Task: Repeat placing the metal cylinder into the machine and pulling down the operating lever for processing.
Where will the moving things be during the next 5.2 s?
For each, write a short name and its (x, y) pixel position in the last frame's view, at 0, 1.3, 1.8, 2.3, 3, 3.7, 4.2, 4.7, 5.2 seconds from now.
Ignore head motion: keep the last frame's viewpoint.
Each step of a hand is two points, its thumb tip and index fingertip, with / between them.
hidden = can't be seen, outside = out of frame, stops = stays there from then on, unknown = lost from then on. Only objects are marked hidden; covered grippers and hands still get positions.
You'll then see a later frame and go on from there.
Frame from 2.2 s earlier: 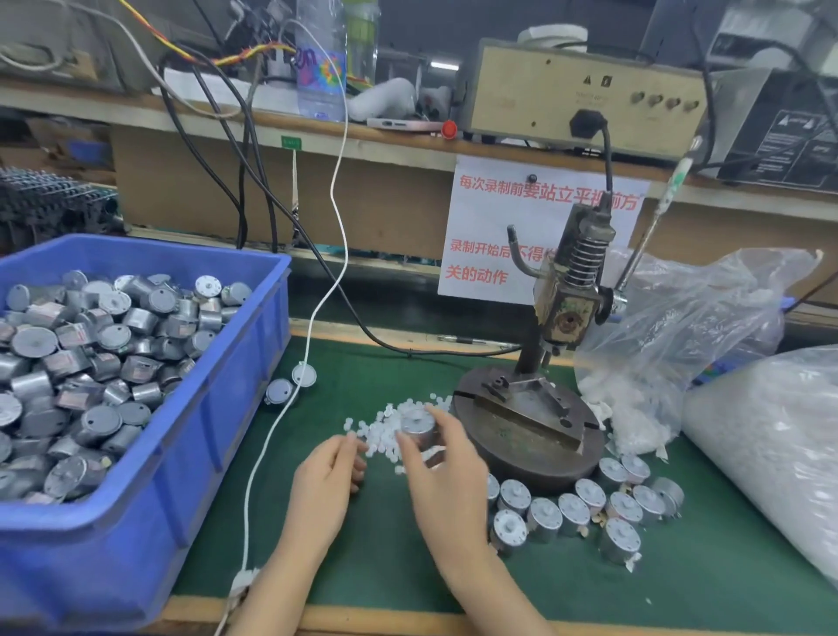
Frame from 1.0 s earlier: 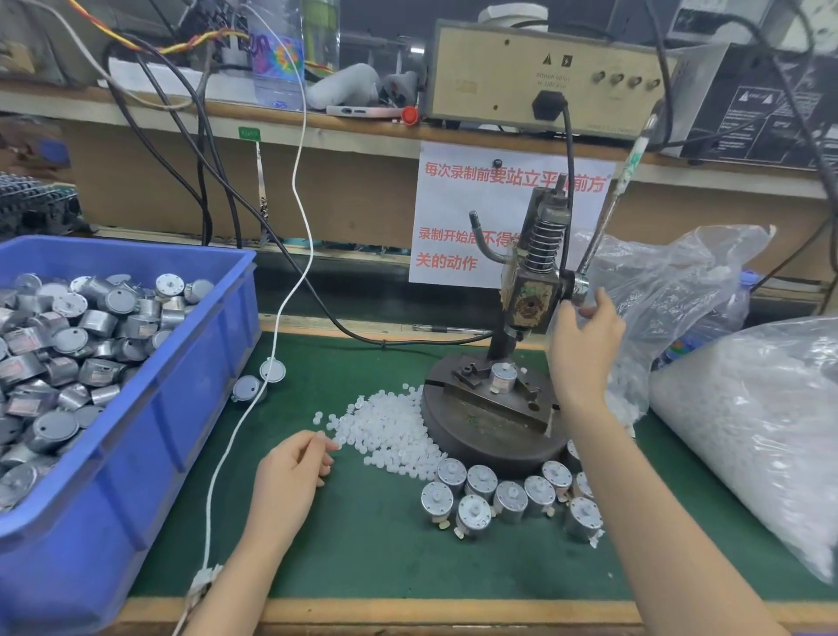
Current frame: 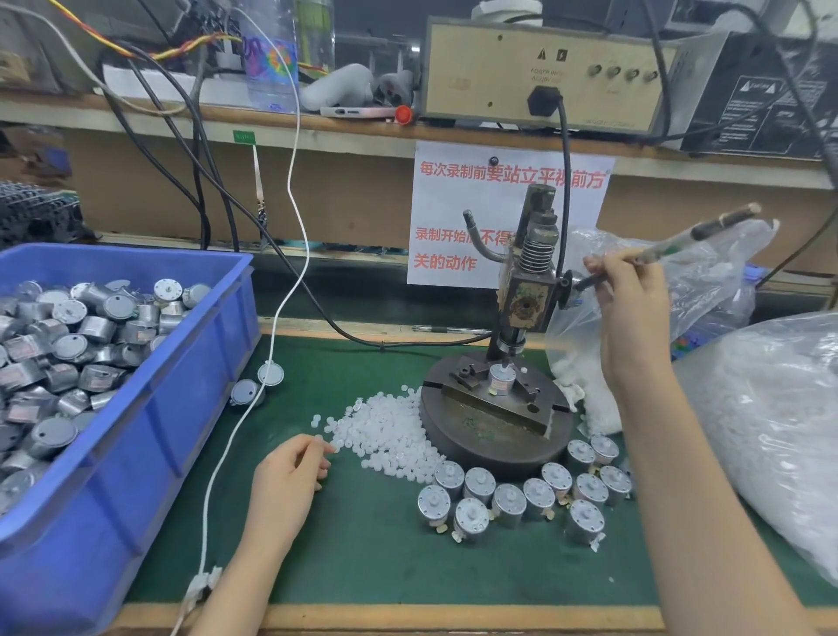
silver metal cylinder: (501, 378) (403, 492) (408, 498) hidden hidden hidden (415, 498) stops
silver metal cylinder: (270, 374) (270, 374) (270, 374) (270, 374) (267, 383) (355, 404) (346, 442) (335, 446) (327, 450)
metal press lever: (670, 245) (611, 194) stops
left hand: (314, 439)/(335, 455) (370, 466)/(374, 443) (369, 465)/(369, 443) (361, 465)/(360, 452) (346, 466)/(342, 455) (342, 462)/(341, 464) (323, 468)/(317, 474) (315, 465)/(313, 469) (301, 454)/(300, 458)
right hand: (598, 256)/(602, 255) (379, 495)/(383, 459) (391, 535)/(397, 494) (301, 393)/(301, 362) (274, 384)/(270, 369) (350, 393)/(347, 378) (335, 432)/(338, 409) (331, 435)/(340, 405) (318, 442)/(326, 407)

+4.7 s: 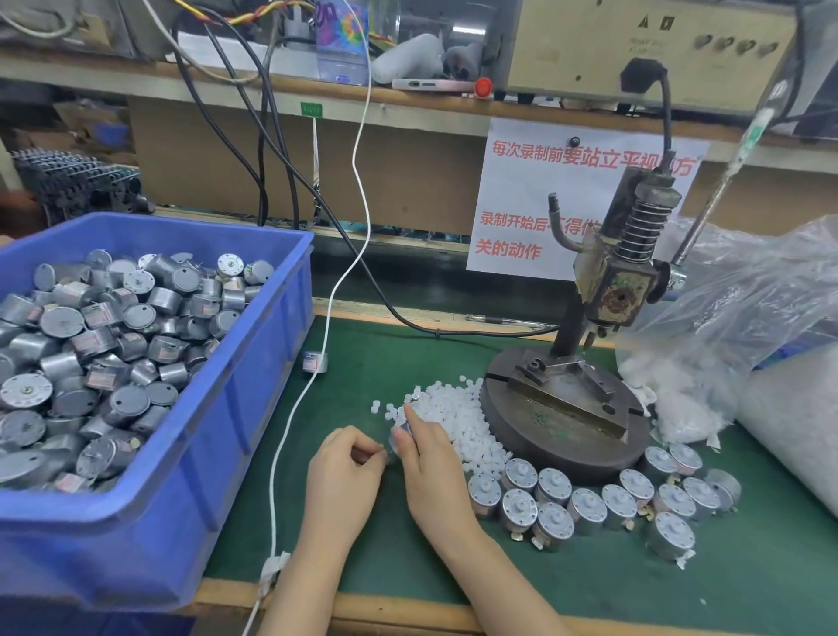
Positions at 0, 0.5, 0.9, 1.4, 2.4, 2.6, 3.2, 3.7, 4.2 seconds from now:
silver metal cylinder: (401, 434) (392, 438) (393, 438) (395, 438) (384, 437) (425, 423) (577, 376) stops
left hand: (378, 452)/(379, 457) (365, 439)/(366, 445) (362, 445)/(367, 446) (356, 449)/(370, 442) (394, 439)/(394, 410) (381, 430)/(390, 414) (404, 455)/(412, 438) (414, 456)/(429, 424) (411, 452)/(417, 416)
right hand: (396, 423)/(403, 392) (383, 429)/(388, 393) (371, 437)/(379, 390) (370, 448)/(368, 398) (387, 440)/(386, 391) (412, 423)/(419, 388) (558, 377)/(578, 365) (568, 361)/(589, 340) (668, 249)/(671, 229)

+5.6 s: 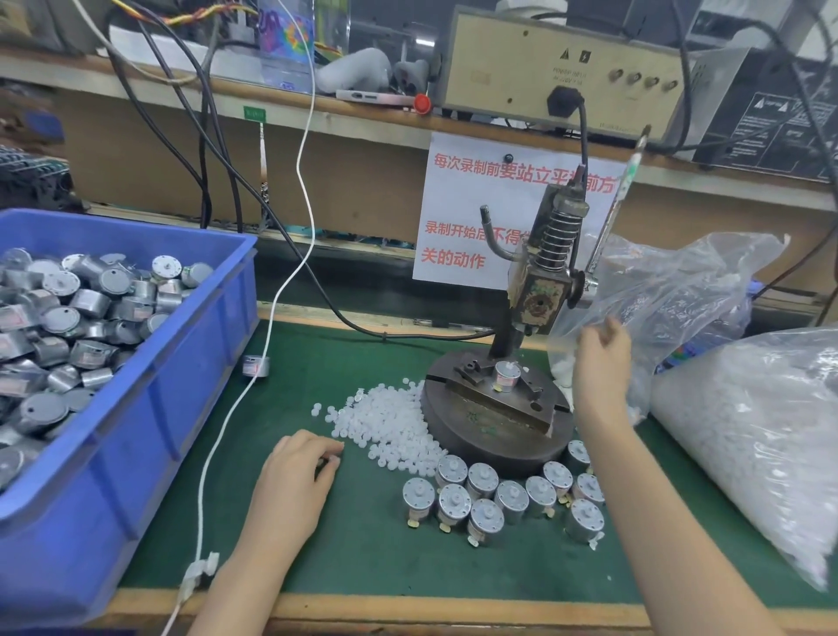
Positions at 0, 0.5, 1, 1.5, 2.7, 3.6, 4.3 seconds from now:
silver metal cylinder: (507, 374) (505, 372) (389, 449) (389, 481) stops
silver metal cylinder: (255, 366) (255, 366) (255, 366) (255, 366) (282, 381) (336, 442) hidden
left hand: (332, 453)/(341, 444) (344, 455)/(341, 462) (338, 457)/(338, 461) (334, 448)/(336, 453) (293, 449)/(320, 435) (279, 449)/(309, 439) (281, 448)/(309, 446)
right hand: (586, 330)/(603, 310) (496, 371)/(513, 361) (371, 453)/(365, 411) (312, 399)/(313, 378) (264, 376)/(284, 377) (327, 434)/(330, 412) (310, 455)/(308, 410)

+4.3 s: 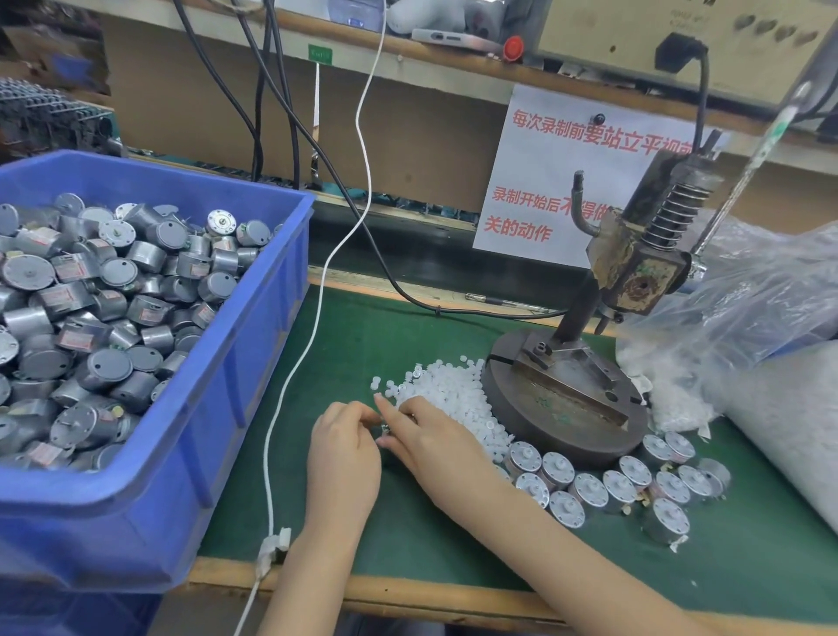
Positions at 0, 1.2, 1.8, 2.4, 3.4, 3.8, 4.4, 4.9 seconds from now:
silver metal cylinder: hidden hidden (408, 446) (585, 364) (597, 363) (597, 363) (594, 362) (608, 390)
metal press lever: (746, 173) (746, 173) (746, 173) (746, 173) (753, 162) outside (775, 179) (775, 179)
left hand: (346, 422)/(373, 421) (350, 423)/(373, 429) (358, 426)/(389, 430) stops
right hand: (377, 431)/(372, 384) (374, 431)/(367, 390) (404, 440)/(404, 423) (562, 362)/(576, 340) (703, 232)/(703, 224) (787, 231)/(817, 255) (587, 356)/(582, 335) (581, 387)/(588, 363)

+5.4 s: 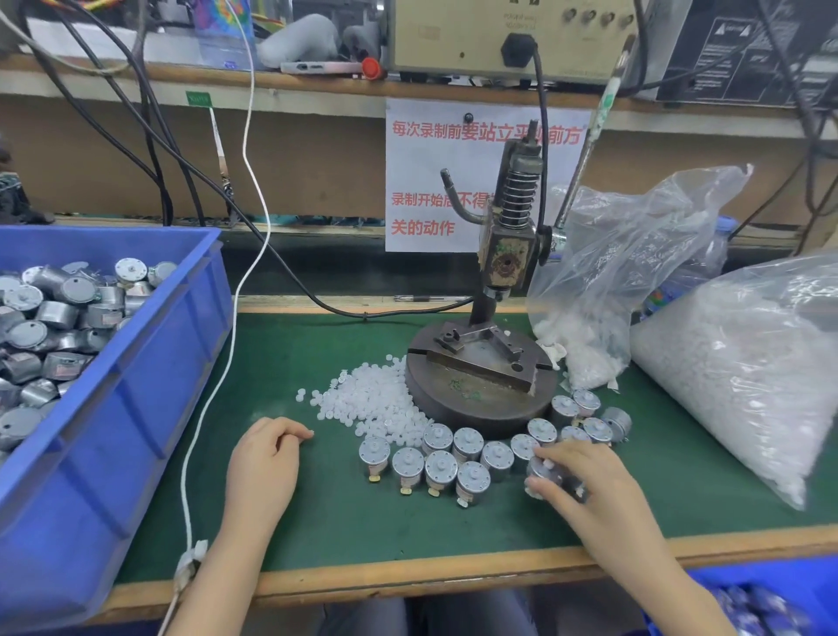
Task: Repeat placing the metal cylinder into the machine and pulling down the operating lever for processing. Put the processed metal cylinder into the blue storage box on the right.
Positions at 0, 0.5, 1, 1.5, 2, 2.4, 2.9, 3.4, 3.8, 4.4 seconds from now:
silver metal cylinder: (543, 475) (547, 480) (545, 473) (549, 479) (552, 472) (547, 468) (545, 488) (542, 494) hidden hidden
bunch of silver metal cylinders: (551, 462) (554, 460) (552, 460) (550, 465) (548, 462) (544, 457) (540, 472) (536, 478) (570, 449) outside
bunch of silver metal cylinders: (463, 460) (463, 460) (457, 450) (449, 447) (455, 446) (454, 442) (458, 449) (457, 450) (457, 452) hidden
left hand: (283, 437)/(314, 436) (375, 440)/(385, 438) (514, 484)/(515, 446) (512, 473)/(516, 450) (494, 471)/(515, 453) (499, 486)/(510, 453) (495, 487)/(511, 443) (494, 482)/(503, 451) (493, 482)/(502, 467) (502, 483)/(505, 472)
right hand: (528, 499)/(529, 464) (520, 482)/(549, 421) (519, 485)/(559, 436) (518, 477)/(545, 446) (508, 454)/(537, 405) (511, 455)/(537, 428) (508, 472)/(521, 451) (504, 484)/(524, 463) (543, 430)/(543, 428) outside/(831, 597)

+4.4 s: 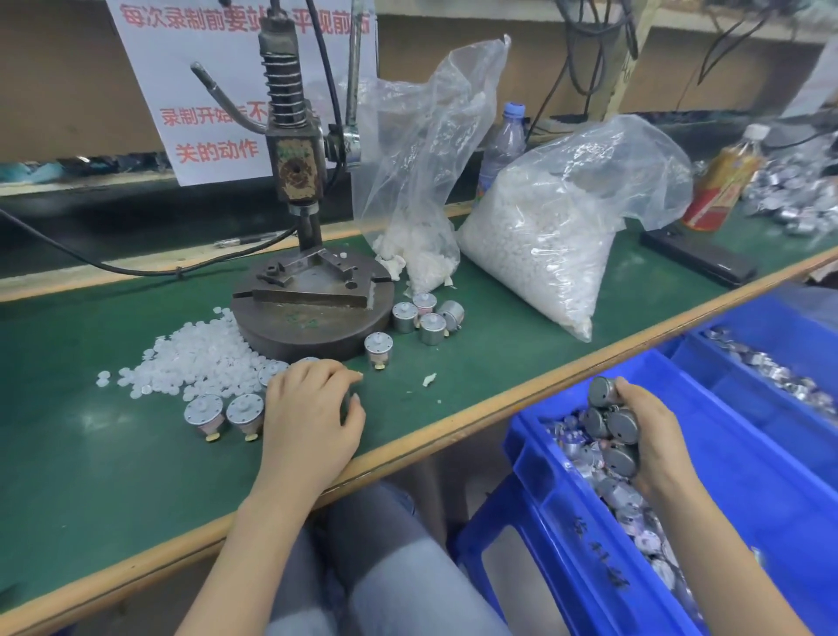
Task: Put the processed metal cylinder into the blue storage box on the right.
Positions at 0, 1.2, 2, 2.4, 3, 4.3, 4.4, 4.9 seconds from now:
silver metal cylinder: (206, 414) (206, 414) (206, 414) (206, 414) (206, 414) (197, 414) (186, 415) (200, 413)
bunch of silver metal cylinders: (611, 422) (606, 463) hidden hidden hidden hidden hidden hidden
bunch of silver metal cylinders: (428, 316) (428, 316) (418, 310) (419, 307) (600, 384) hidden hidden hidden
left hand: (348, 397)/(354, 387) (342, 398)/(353, 388) (342, 397)/(353, 390) (340, 397)/(354, 390) (338, 395)/(352, 390) (268, 372)/(284, 352) (249, 375)/(259, 349) (260, 367)/(277, 351)
right hand: (614, 380)/(604, 396) (629, 369)/(625, 369) (392, 329)/(402, 304) (391, 319)/(413, 301) (574, 373)/(586, 368) (377, 372)/(384, 330) (353, 370)/(369, 327) (294, 441)/(306, 351)

